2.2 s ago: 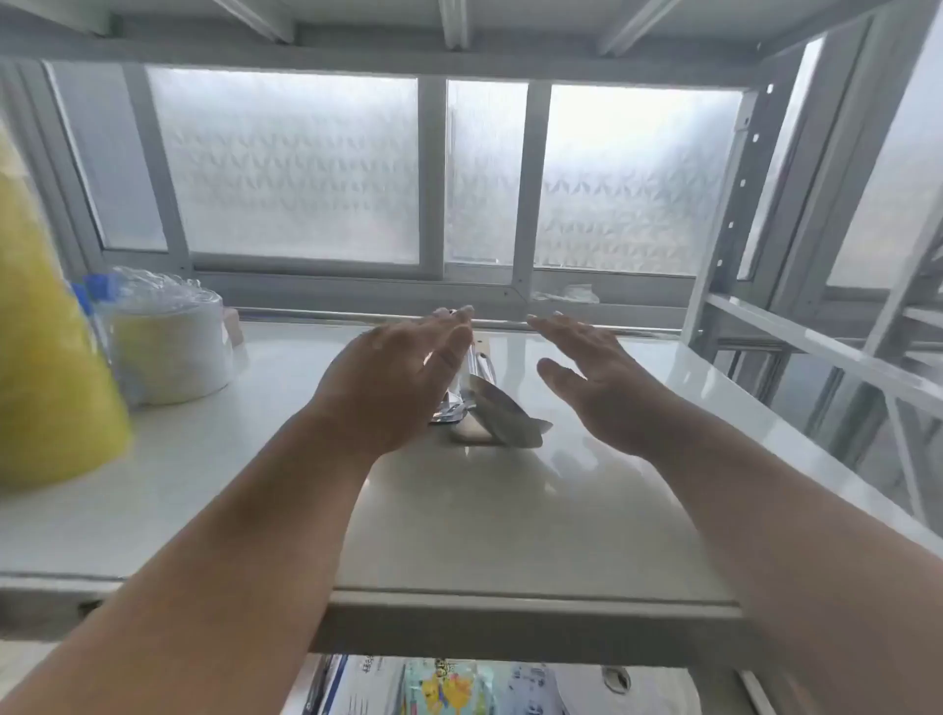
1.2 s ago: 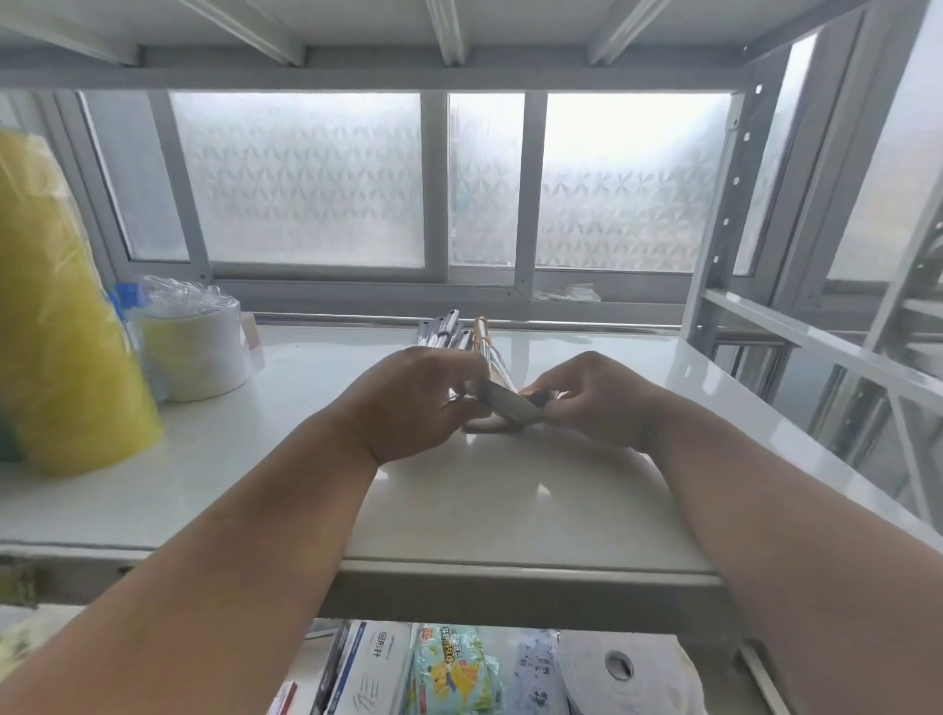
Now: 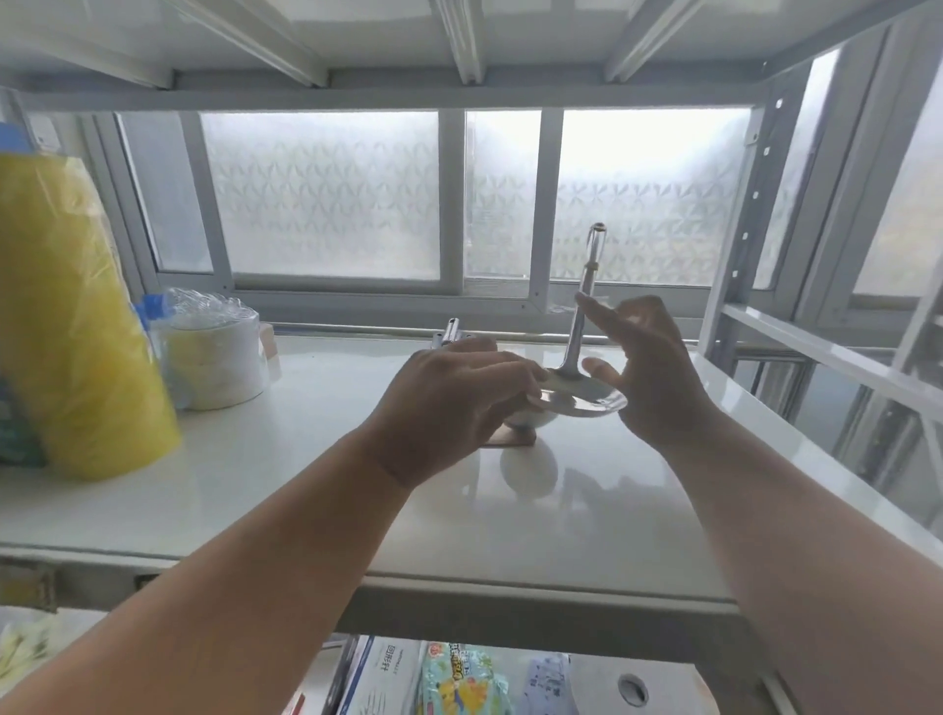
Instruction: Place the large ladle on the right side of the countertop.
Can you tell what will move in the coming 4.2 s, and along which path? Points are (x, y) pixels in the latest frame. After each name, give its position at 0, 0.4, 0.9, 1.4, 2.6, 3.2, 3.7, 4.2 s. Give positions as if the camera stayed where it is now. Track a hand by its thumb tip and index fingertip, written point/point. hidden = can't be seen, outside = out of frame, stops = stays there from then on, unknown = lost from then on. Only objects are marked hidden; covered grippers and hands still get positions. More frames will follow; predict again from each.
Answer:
large steel ladle with orange-trimmed handle: (575, 361) (574, 360) (581, 253) (611, 235) (635, 246) (634, 287) (630, 360) (690, 374)
left hand: (534, 385)/(522, 390) (540, 378)/(510, 375) (571, 265)/(538, 279) (558, 216)/(561, 242) (632, 378)/(617, 371) (600, 395)/(591, 386) (593, 407)/(581, 395) (590, 424)/(578, 404)
right hand: (591, 364)/(584, 297) (582, 357)/(574, 317) (589, 330)/(598, 313) (650, 323)/(657, 333) (607, 309)/(601, 340) (646, 357)/(649, 372) (650, 406)/(665, 400) (729, 421)/(729, 420)

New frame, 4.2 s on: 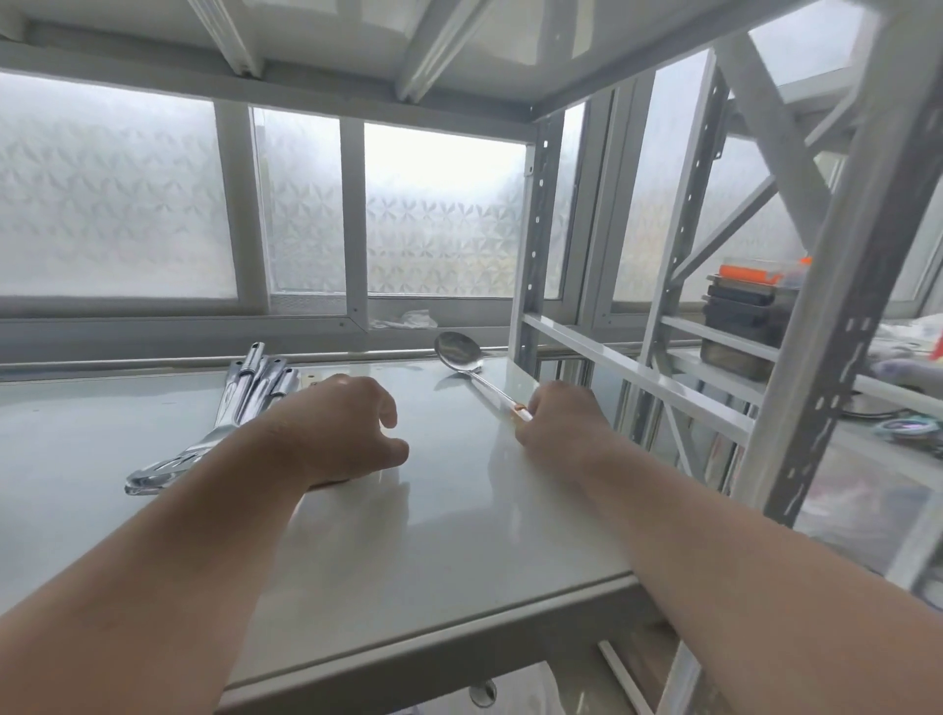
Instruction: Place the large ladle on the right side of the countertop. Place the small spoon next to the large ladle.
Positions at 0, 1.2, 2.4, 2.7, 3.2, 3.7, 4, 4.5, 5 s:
large steel ladle with orange-trimmed handle: (489, 386) (543, 394) (551, 397) stops
small steel spoon: hidden hidden (381, 435) (398, 360) (419, 339) (426, 327) (458, 318) (477, 387) (495, 394)
left hand: (405, 448)/(395, 427) (386, 451)/(402, 422) (374, 437)/(358, 445) (397, 389)/(403, 386) (395, 328)/(401, 332) (362, 280)/(418, 297) (433, 376)/(429, 353) (436, 447)/(442, 426) (437, 457)/(445, 440)
right hand: (531, 421)/(532, 419) (575, 427)/(580, 423) (511, 415)/(496, 385) (451, 406)/(442, 346) (479, 374)/(482, 331) (457, 382)/(457, 370) (476, 374)/(477, 352) (498, 427)/(496, 417) (515, 428)/(515, 412)

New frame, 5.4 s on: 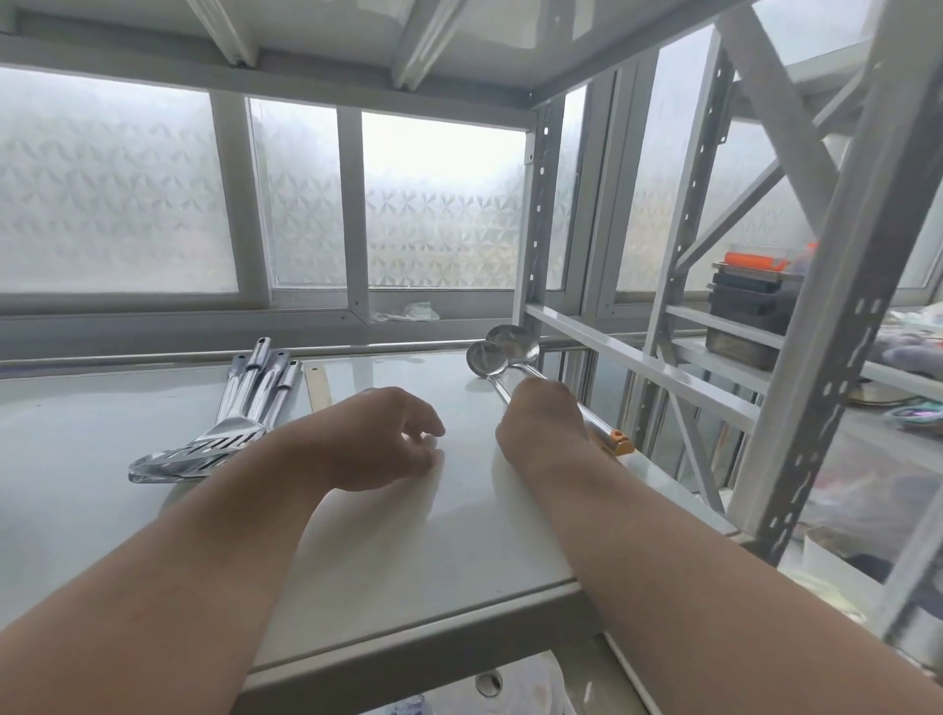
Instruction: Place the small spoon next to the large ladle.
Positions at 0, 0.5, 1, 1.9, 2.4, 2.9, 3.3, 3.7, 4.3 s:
large steel ladle with orange-trimmed handle: (548, 379) (548, 379) (548, 379) (548, 379) (548, 379) (530, 377) (464, 396) (447, 389) (391, 309)
small steel spoon: (497, 382) (501, 381) (506, 377) (509, 374) (500, 358) (504, 380) (445, 381) (414, 375) (402, 313)
left hand: (436, 445)/(446, 432) (436, 445)/(441, 434) (435, 445)/(442, 439) (435, 448)/(441, 440) (423, 447)/(429, 428) (420, 440)/(425, 425) (396, 420)/(402, 386) (381, 367)/(326, 326) (304, 357)/(320, 359)
right hand: (523, 419)/(518, 407) (525, 411)/(520, 400) (535, 408)/(531, 396) (537, 403)/(536, 392) (494, 397)/(483, 402) (538, 427)/(538, 407) (545, 413)/(514, 394) (518, 407)/(493, 388) (502, 362)/(518, 340)

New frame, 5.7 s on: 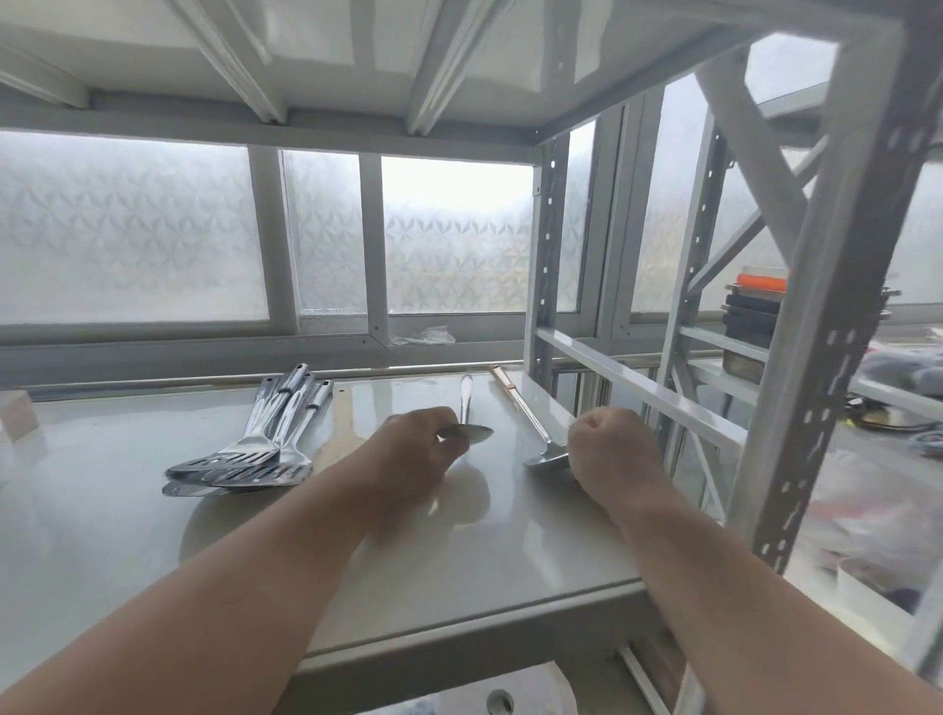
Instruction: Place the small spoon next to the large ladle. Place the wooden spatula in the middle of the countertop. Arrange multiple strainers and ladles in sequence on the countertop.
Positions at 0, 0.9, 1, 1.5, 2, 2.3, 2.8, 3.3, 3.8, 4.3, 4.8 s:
large steel ladle with orange-trimmed handle: (533, 423) (557, 428) stops
small steel spoon: (467, 417) (519, 435) stops
wooden spatula: (342, 438) (342, 438) (342, 438) (330, 436) (354, 449) (410, 453) (446, 457) (450, 451) stops
slotted steel turner: hidden hidden hidden (299, 431) (299, 431) (299, 431) (299, 431) (299, 431) (299, 431) (294, 455) (345, 452)
slotted steel turner: hidden hidden hidden (247, 415) (239, 422) (242, 423) (233, 431) (234, 432) (230, 424) (224, 425) (200, 430)
bunch of steel utensils: (262, 439) (262, 439) (262, 439) (265, 448) (262, 449) (265, 449) (260, 453) (263, 455) (243, 452) (246, 456) (220, 455)
left hand: (467, 430)/(464, 450) (499, 457)/(519, 444) (470, 454)/(485, 427) (292, 488)/(269, 466) (273, 495)/(263, 477) (280, 493)/(267, 475) (267, 499)/(260, 470) (275, 495)/(260, 480) (271, 503)/(241, 486) (276, 497)/(222, 518) (245, 494)/(182, 511)
right hand: (590, 430)/(575, 448) (562, 465)/(569, 448) (557, 462)/(566, 439) (308, 513)/(306, 462) (342, 504)/(358, 501) (381, 511)/(398, 498) (410, 522)/(429, 515) (407, 514)/(438, 477) (260, 508)/(225, 476) (322, 481)/(294, 465) (388, 482)/(377, 476)

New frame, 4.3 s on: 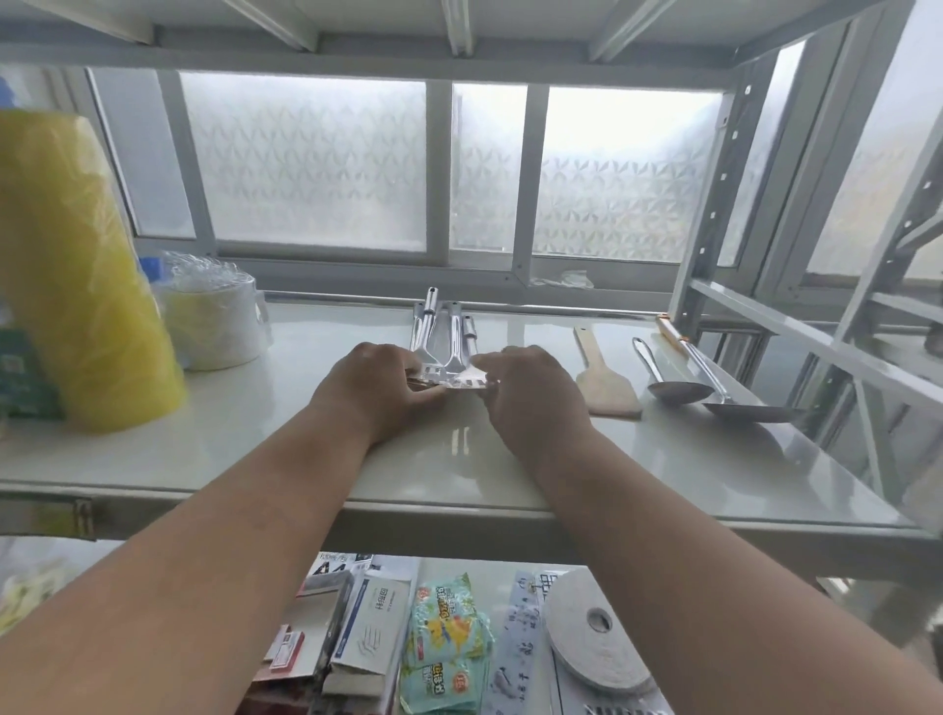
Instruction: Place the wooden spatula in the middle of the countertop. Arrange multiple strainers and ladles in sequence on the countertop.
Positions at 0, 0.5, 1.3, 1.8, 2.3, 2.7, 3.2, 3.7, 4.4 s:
slotted steel turner: (471, 361) (521, 362) (535, 352) (504, 365) stops
slotted steel turner: (424, 327) (408, 328) (393, 325) (391, 324) (382, 329) (356, 335) (359, 339) (358, 343) (328, 319)
solid steel serving spatula: (457, 342) (445, 345) (438, 346) (435, 337) (447, 348) (452, 372) (458, 352) (452, 365) hidden
bunch of steel utensils: (429, 358) (411, 353) (401, 352) (403, 353) (388, 352) (352, 363) (355, 364) (356, 367) (338, 352)
left hand: (459, 391)/(417, 400) (436, 384)/(392, 389) (428, 379)/(394, 382) (435, 377)/(396, 379) (413, 384)/(388, 383) (376, 384)/(339, 399) (374, 384)/(342, 389) (375, 391)/(340, 388) (316, 352)/(322, 350)
right hand: (495, 385)/(472, 369) (548, 396)/(536, 391) (491, 391)/(512, 397) (442, 383)/(441, 354) (486, 384)/(462, 381) (445, 405)/(463, 395) (501, 389)/(479, 394) (450, 399)/(463, 408) (337, 408)/(317, 422)

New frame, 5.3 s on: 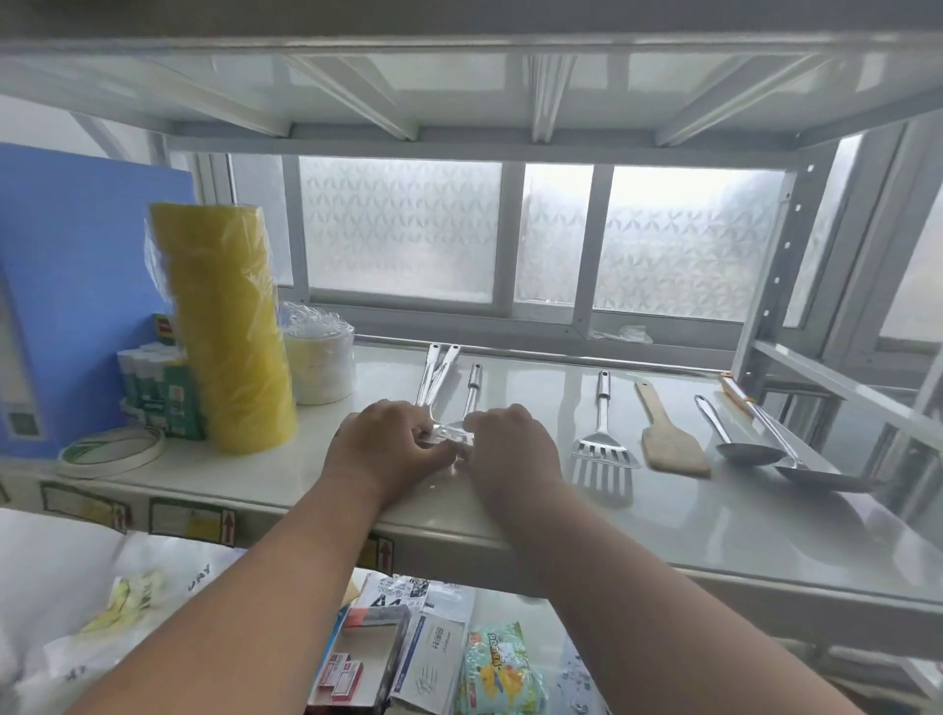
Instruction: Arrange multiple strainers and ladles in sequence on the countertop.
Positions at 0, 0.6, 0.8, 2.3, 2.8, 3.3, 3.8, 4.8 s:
slotted steel turner: (470, 410) (535, 409) (543, 410) (561, 417) stops
solid steel serving spatula: hidden hidden hidden hidden (406, 411) (465, 406) (467, 410) (510, 397)
bunch of steel utensils: (429, 398) (423, 394) (426, 394) (424, 404) (415, 404) (401, 408) stops
left hand: (459, 441)/(431, 438) (439, 425)/(412, 442) (437, 425)/(411, 442) (446, 431)/(412, 404) (422, 457)/(402, 435) (411, 446)/(388, 448) (423, 449)/(395, 439) (418, 447)/(405, 436)
right hand: (469, 437)/(469, 434) (555, 444)/(531, 448) (555, 450)/(546, 455) (477, 450)/(477, 438) (420, 452)/(418, 445) (443, 448)/(456, 442) (420, 445)/(437, 448) (450, 441)/(463, 436)

